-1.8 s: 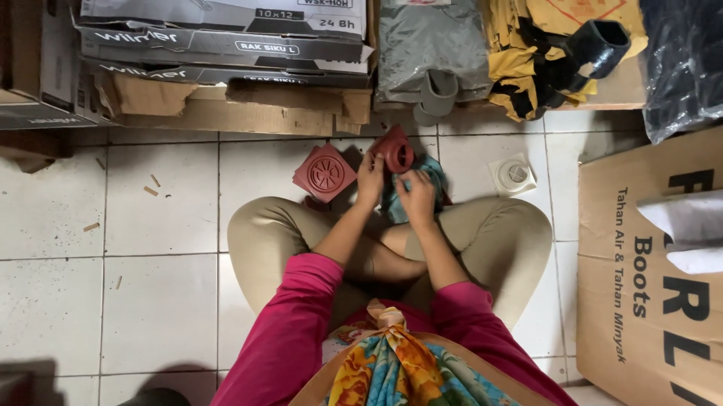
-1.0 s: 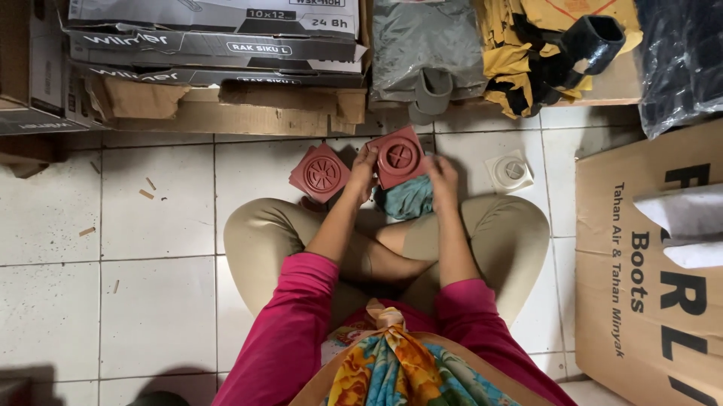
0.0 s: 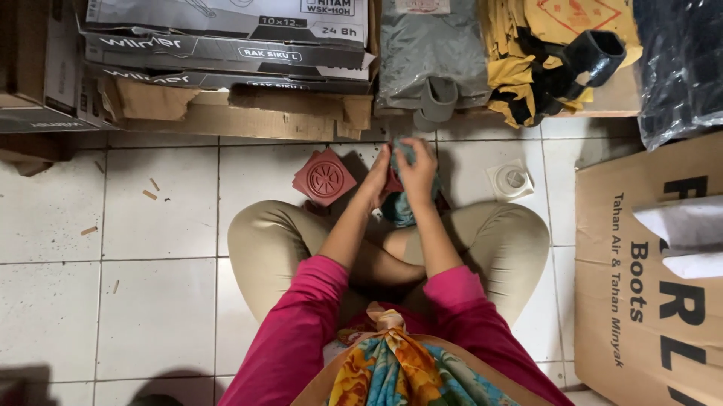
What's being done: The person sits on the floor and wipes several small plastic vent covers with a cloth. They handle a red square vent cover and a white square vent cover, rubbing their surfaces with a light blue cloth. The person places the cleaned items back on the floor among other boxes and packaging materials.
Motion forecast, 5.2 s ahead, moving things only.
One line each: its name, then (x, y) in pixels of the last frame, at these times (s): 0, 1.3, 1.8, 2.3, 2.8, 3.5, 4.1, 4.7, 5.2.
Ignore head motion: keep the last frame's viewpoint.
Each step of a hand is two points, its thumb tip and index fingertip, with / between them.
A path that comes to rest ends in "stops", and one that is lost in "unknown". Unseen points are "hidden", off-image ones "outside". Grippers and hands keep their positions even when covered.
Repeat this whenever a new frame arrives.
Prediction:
red square vent cover: (392, 171) (391, 164) (341, 171) (325, 171) (326, 170) (316, 176) stops
white square vent cover: (511, 180) (511, 180) (511, 180) (511, 180) (515, 179) (398, 148) (377, 164) (398, 161) (401, 164)
light blue cloth: (407, 186) (400, 193) (409, 192) (402, 194) (423, 189) (405, 194) (405, 197) (433, 174) (410, 185)
left hand: (392, 136)/(391, 143) (376, 153)/(385, 157) (343, 150)/(328, 145) (316, 160)/(298, 156) (315, 156)/(305, 145) (391, 166)/(377, 155) (374, 182)/(375, 167) (387, 160)/(388, 161) (393, 152)/(397, 155)
right hand: (404, 147)/(407, 140) (387, 172)/(388, 164) (436, 163)/(441, 157) (427, 164)/(431, 157) (495, 164)/(496, 162) (420, 167)/(412, 158) (414, 174)/(418, 165) (482, 159)/(496, 155) (417, 156)/(424, 145)

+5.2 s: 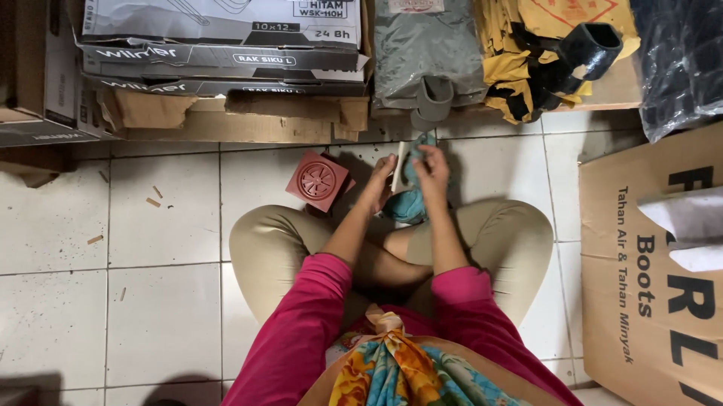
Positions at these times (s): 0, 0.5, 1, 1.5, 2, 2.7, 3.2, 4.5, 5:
white square vent cover: (401, 167) (409, 173) (399, 161) (394, 161) (386, 158) (387, 159) (392, 165) (397, 158) (401, 160)
left hand: (393, 155)/(397, 157) (414, 179)/(412, 160) (396, 169)/(391, 157) (390, 166)/(384, 152) (377, 147)/(374, 148) (364, 143)/(375, 144) (376, 148)/(387, 149) (379, 147)/(388, 145) (387, 152)/(400, 149)
right hand: (417, 158)/(424, 147) (433, 154)/(433, 145) (456, 156)/(462, 145) (416, 167)/(414, 158) (420, 161)/(422, 151) (402, 190)/(397, 190) (398, 165)/(400, 153) (383, 182)/(390, 161) (394, 172)/(400, 164)

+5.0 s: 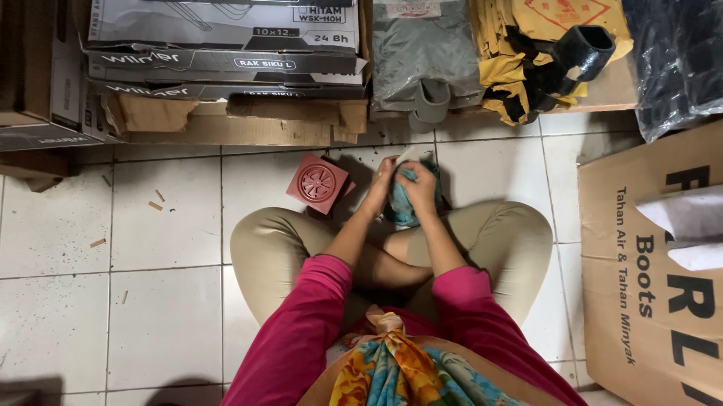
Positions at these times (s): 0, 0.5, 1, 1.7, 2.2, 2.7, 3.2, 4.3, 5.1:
white square vent cover: (401, 162) (402, 165) (407, 165) (406, 167) (395, 185) (404, 186) (395, 183) (404, 186) (396, 179)
left hand: (388, 154)/(400, 152) (402, 172)/(401, 152) (409, 167)/(409, 159) (407, 163)/(411, 157) (400, 158)/(395, 171) (405, 157)/(396, 162) (399, 162)/(398, 174) (400, 175)/(395, 181) (395, 162)/(392, 167)
right hand: (395, 175)/(401, 167) (405, 168)/(413, 164) (413, 165)/(420, 165) (415, 169)/(421, 169) (397, 183)/(401, 173) (403, 178)/(410, 169) (404, 177)/(413, 172) (421, 175)/(425, 171) (403, 176)/(403, 171)

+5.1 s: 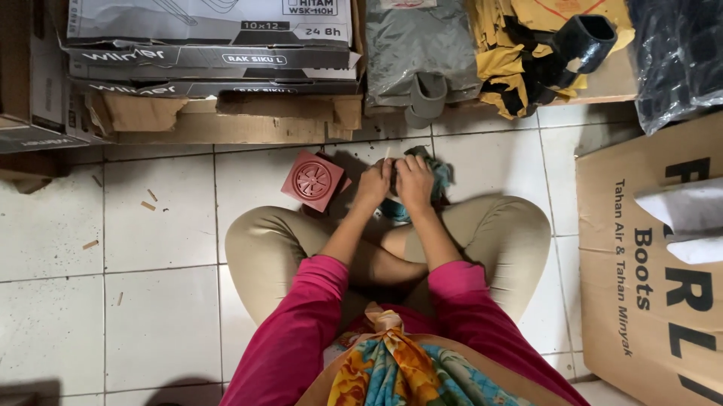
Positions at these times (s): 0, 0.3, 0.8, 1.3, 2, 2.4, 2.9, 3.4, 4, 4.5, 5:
white square vent cover: (392, 175) (400, 168) (397, 160) (394, 163) (395, 161) (394, 158) (390, 154) (404, 169) (401, 167) (396, 162) (388, 160)
light blue cloth: (416, 186) (420, 189) (423, 187) (411, 191) (407, 195) (407, 196) (406, 193) (409, 199) (407, 199) (404, 198) (412, 190)
left hand: (391, 158)/(388, 162) (397, 165)/(395, 157) (371, 151)/(374, 153) (384, 154)/(381, 155) (379, 156)/(380, 150) (368, 151)/(369, 148) (392, 156)/(385, 154) (402, 165)/(406, 160) (389, 156)/(392, 153) (375, 158)/(380, 155) (368, 146)/(377, 151)
right hand: (399, 172)/(400, 167) (407, 183)/(410, 173) (450, 149)/(454, 145) (402, 162)/(400, 154) (397, 184)/(397, 174) (413, 159)/(424, 156) (395, 174)/(402, 160) (420, 158)/(410, 152) (422, 159)/(421, 153) (416, 170)/(418, 162) (394, 189)/(394, 182)

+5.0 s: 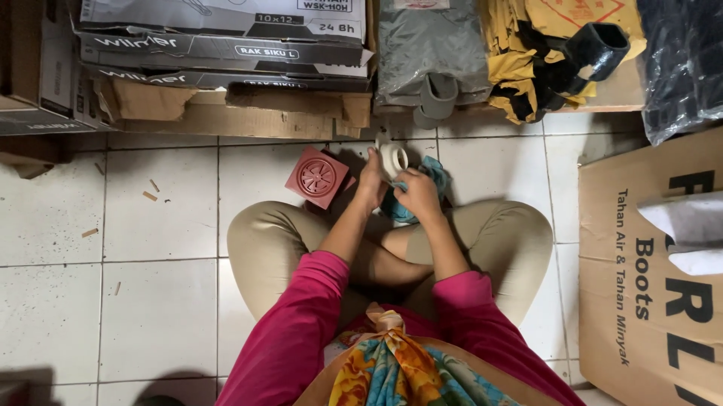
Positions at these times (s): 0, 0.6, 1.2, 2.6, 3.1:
white square vent cover: (391, 158) (404, 162) (407, 167) (386, 159) (389, 159)
left hand: (372, 143)/(381, 149) (398, 157)/(400, 156) (402, 158)/(405, 159) (383, 144)/(380, 147) (366, 147)/(379, 150)
right hand: (396, 187)/(396, 181) (449, 156)/(456, 150) (425, 156)/(419, 152) (399, 168)/(396, 154) (428, 176)/(423, 168)

